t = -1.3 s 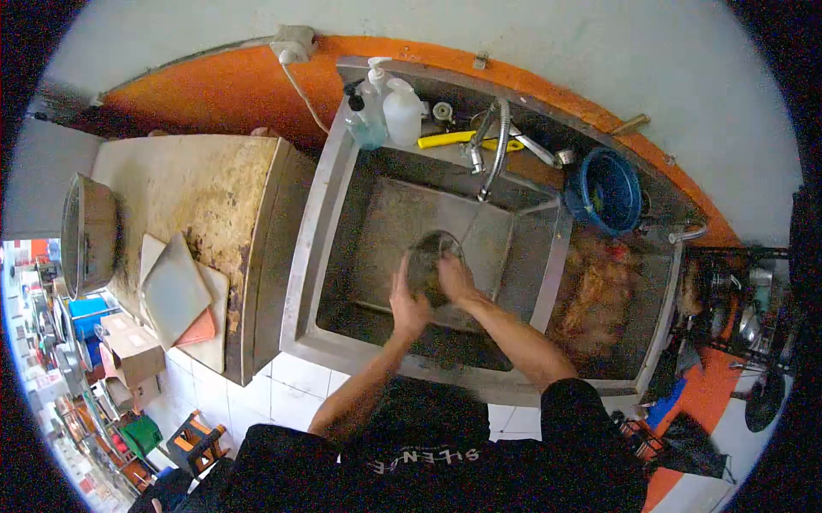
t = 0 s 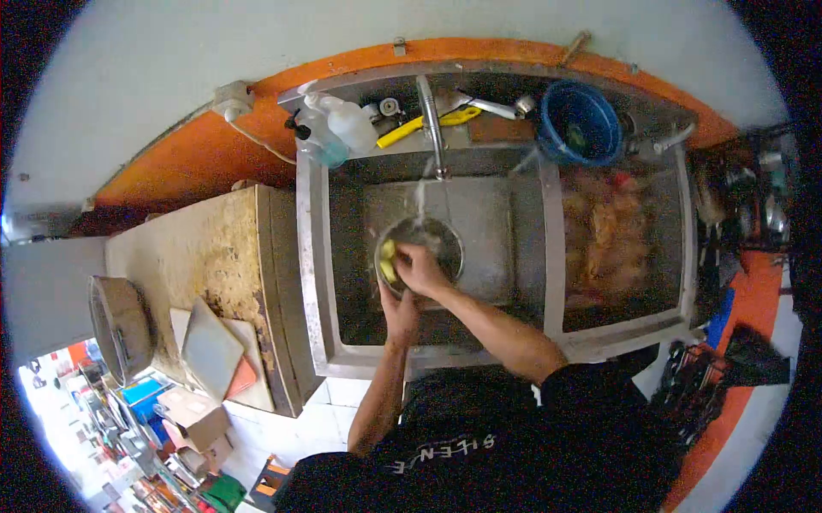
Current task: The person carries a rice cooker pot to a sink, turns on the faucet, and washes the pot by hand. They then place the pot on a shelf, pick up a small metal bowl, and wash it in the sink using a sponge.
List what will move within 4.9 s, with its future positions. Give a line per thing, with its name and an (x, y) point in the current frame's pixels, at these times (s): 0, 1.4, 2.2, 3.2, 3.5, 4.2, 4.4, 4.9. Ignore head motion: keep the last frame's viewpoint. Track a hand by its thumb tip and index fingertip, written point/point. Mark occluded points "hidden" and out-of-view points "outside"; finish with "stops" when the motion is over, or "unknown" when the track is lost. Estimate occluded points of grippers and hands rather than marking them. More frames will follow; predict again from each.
small metal bowl: (419, 258) (438, 261) (437, 270) (433, 272) (434, 279) (419, 278) (438, 280) (441, 254)
yellow sponge: (388, 260) (436, 244) hidden hidden hidden (443, 268) (466, 261) (490, 258)
left hand: (414, 286)/(389, 260) (431, 293)/(406, 260) (425, 300)/(407, 264) (420, 306)/(408, 275) (420, 308)/(396, 277) (391, 281)/(383, 270) (418, 289)/(419, 285) (410, 271)/(402, 236)
right hand: (396, 259)/(393, 252) (432, 247)/(434, 237) (424, 262)/(420, 253) (421, 286)/(414, 278) (431, 254)/(430, 245) (450, 275)/(449, 264) (463, 272)/(469, 262) (481, 261)/(490, 248)

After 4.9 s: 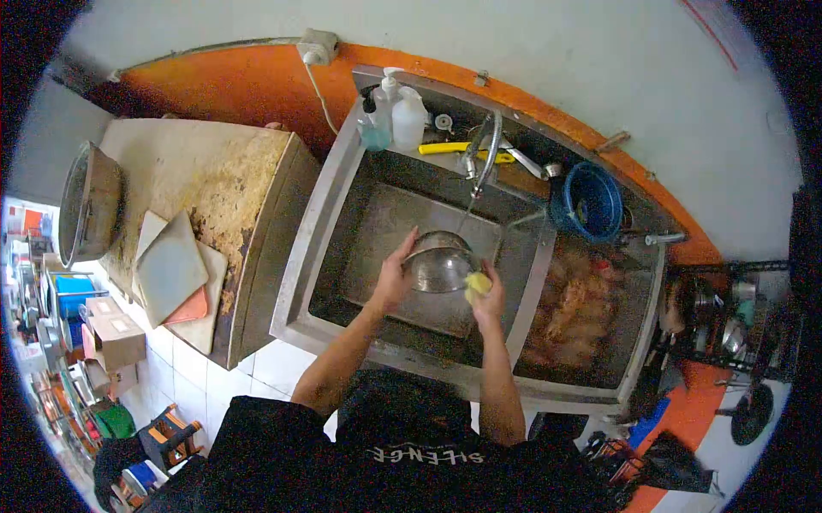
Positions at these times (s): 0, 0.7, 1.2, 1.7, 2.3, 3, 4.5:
small metal bowl: (439, 263) (422, 267) (426, 270) (420, 282) (427, 277) (427, 256) (447, 267)
yellow sponge: (477, 283) (439, 265) (429, 274) (419, 282) (453, 264) hidden hidden
left hand: (409, 266)/(416, 232) (396, 283)/(395, 250) (399, 287)/(397, 252) (394, 296)/(391, 259) (437, 313)/(435, 286) (419, 264)/(412, 273) (415, 285)/(422, 274)
right hand: (469, 283)/(479, 276) (439, 277)/(438, 267) (415, 279)/(415, 269) (434, 292)/(434, 276) (453, 274)/(464, 261) (439, 244)/(435, 238) (431, 259)/(432, 250)

